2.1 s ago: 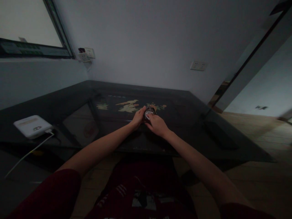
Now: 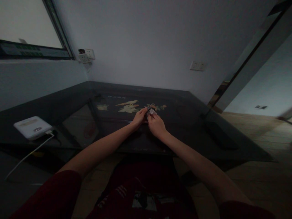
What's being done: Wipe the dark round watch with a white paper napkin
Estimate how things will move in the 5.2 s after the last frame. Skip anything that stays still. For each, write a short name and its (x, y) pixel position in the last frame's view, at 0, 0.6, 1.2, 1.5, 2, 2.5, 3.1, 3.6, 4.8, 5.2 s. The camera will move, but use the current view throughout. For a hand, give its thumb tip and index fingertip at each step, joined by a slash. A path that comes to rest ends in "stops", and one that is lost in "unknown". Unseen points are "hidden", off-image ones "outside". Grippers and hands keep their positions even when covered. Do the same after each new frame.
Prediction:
dark round glassy watch: (150, 112) (149, 113) (145, 107) (146, 106) (149, 108) (150, 108) (153, 111) (156, 111) (161, 107) (157, 110)
white paper napkin: (151, 112) (149, 114) (158, 114) (153, 122) (153, 126) (153, 126) (153, 126) (153, 126) (151, 117) (147, 118)
left hand: (147, 107)/(149, 111) (146, 107)/(149, 111) (139, 102)/(143, 103) (141, 100)/(146, 101) (143, 102)/(151, 104) (146, 103)/(149, 103) (150, 106)/(151, 105) (150, 105)/(158, 108) (152, 117)/(151, 117) (149, 112)/(147, 115)
right hand: (149, 120)/(147, 115) (147, 121)/(144, 116) (158, 112)/(155, 110) (153, 121)/(152, 116) (153, 119)/(152, 115) (156, 111)/(155, 104) (149, 120)/(156, 103) (150, 118)/(155, 103) (161, 108)/(163, 105) (163, 110)/(157, 106)

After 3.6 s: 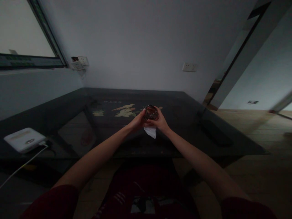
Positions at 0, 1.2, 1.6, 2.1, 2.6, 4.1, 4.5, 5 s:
dark round glassy watch: (151, 113) (156, 109) (152, 113) (150, 108) (149, 106) (147, 111) (149, 110) (146, 108)
white paper napkin: (150, 130) (147, 119) (143, 121) (142, 112) (139, 106) (142, 103) (145, 105) (141, 103)
left hand: (146, 108)/(153, 110) (148, 119)/(147, 119) (145, 114)/(144, 118) (144, 108)/(145, 107) (143, 105)/(142, 105) (139, 103)/(142, 100) (144, 106)/(144, 100) (136, 101)/(144, 101)
right hand: (146, 120)/(150, 105) (156, 110)/(158, 107) (158, 112)/(152, 109) (155, 105)/(152, 105) (155, 103)/(150, 105) (148, 107)/(147, 107) stops

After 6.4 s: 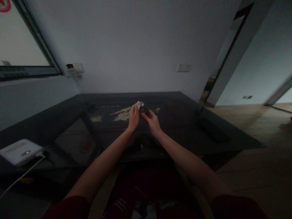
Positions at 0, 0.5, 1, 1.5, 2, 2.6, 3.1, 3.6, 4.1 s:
left hand: (137, 104)/(141, 103) (138, 105)/(143, 104) (139, 106)/(142, 104) (141, 109)/(141, 103) (139, 108)/(138, 99) (141, 109)/(140, 101) (137, 106)/(140, 100) stops
right hand: (142, 114)/(143, 110) (142, 114)/(144, 110) (143, 113)/(144, 110) (148, 110)/(146, 110) (146, 110)/(143, 110) (149, 107)/(146, 109) (144, 112)/(143, 110) (145, 111)/(144, 110) (142, 114)/(142, 110)

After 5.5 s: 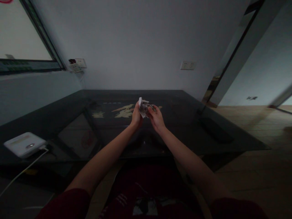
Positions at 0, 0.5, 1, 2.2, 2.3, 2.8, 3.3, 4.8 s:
white paper napkin: (141, 105) (142, 106) (143, 105) (147, 103) (148, 103) (140, 102) (143, 101) (147, 104)
left hand: (138, 103)/(143, 100) (142, 105)/(143, 101) (142, 106)/(142, 100) (147, 107)/(148, 99) (147, 107)/(149, 100) (138, 101)/(143, 102) (142, 102)/(146, 101) (147, 108)/(148, 101)

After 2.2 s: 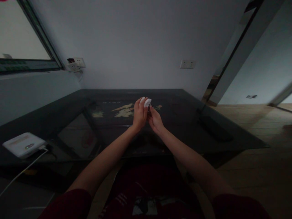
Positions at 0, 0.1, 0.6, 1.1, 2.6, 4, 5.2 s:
white paper napkin: (147, 102) (148, 102) (140, 101) (143, 101) (147, 103) (139, 101) (141, 100)
left hand: (147, 106)/(147, 99) (146, 106)/(148, 99) (137, 100)/(143, 101) (141, 101)/(145, 101) (146, 107)/(147, 100) (135, 101)/(141, 98) (138, 102)/(143, 99)
right hand: (150, 107)/(148, 107) (149, 107)/(147, 108) (148, 109)/(148, 108) (145, 111)/(149, 107) (149, 106)/(147, 107) (148, 106)/(146, 107) (146, 109)/(147, 107)

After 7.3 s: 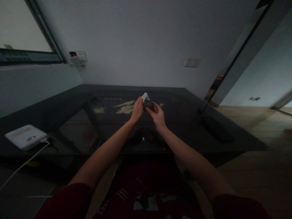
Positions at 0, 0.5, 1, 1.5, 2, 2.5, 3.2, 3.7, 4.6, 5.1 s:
white paper napkin: (145, 98) (149, 100) (145, 99) (142, 98) (142, 102) (142, 105) (145, 101) (146, 99) (151, 101) (148, 100)
left hand: (143, 97)/(147, 97) (147, 101)/(150, 97) (142, 99)/(146, 97) (139, 98)/(145, 95) (138, 100)/(144, 102) (139, 103)/(144, 104) (143, 102)/(146, 98) (145, 102)/(149, 96) (147, 100)/(151, 96) (148, 101)/(149, 96)

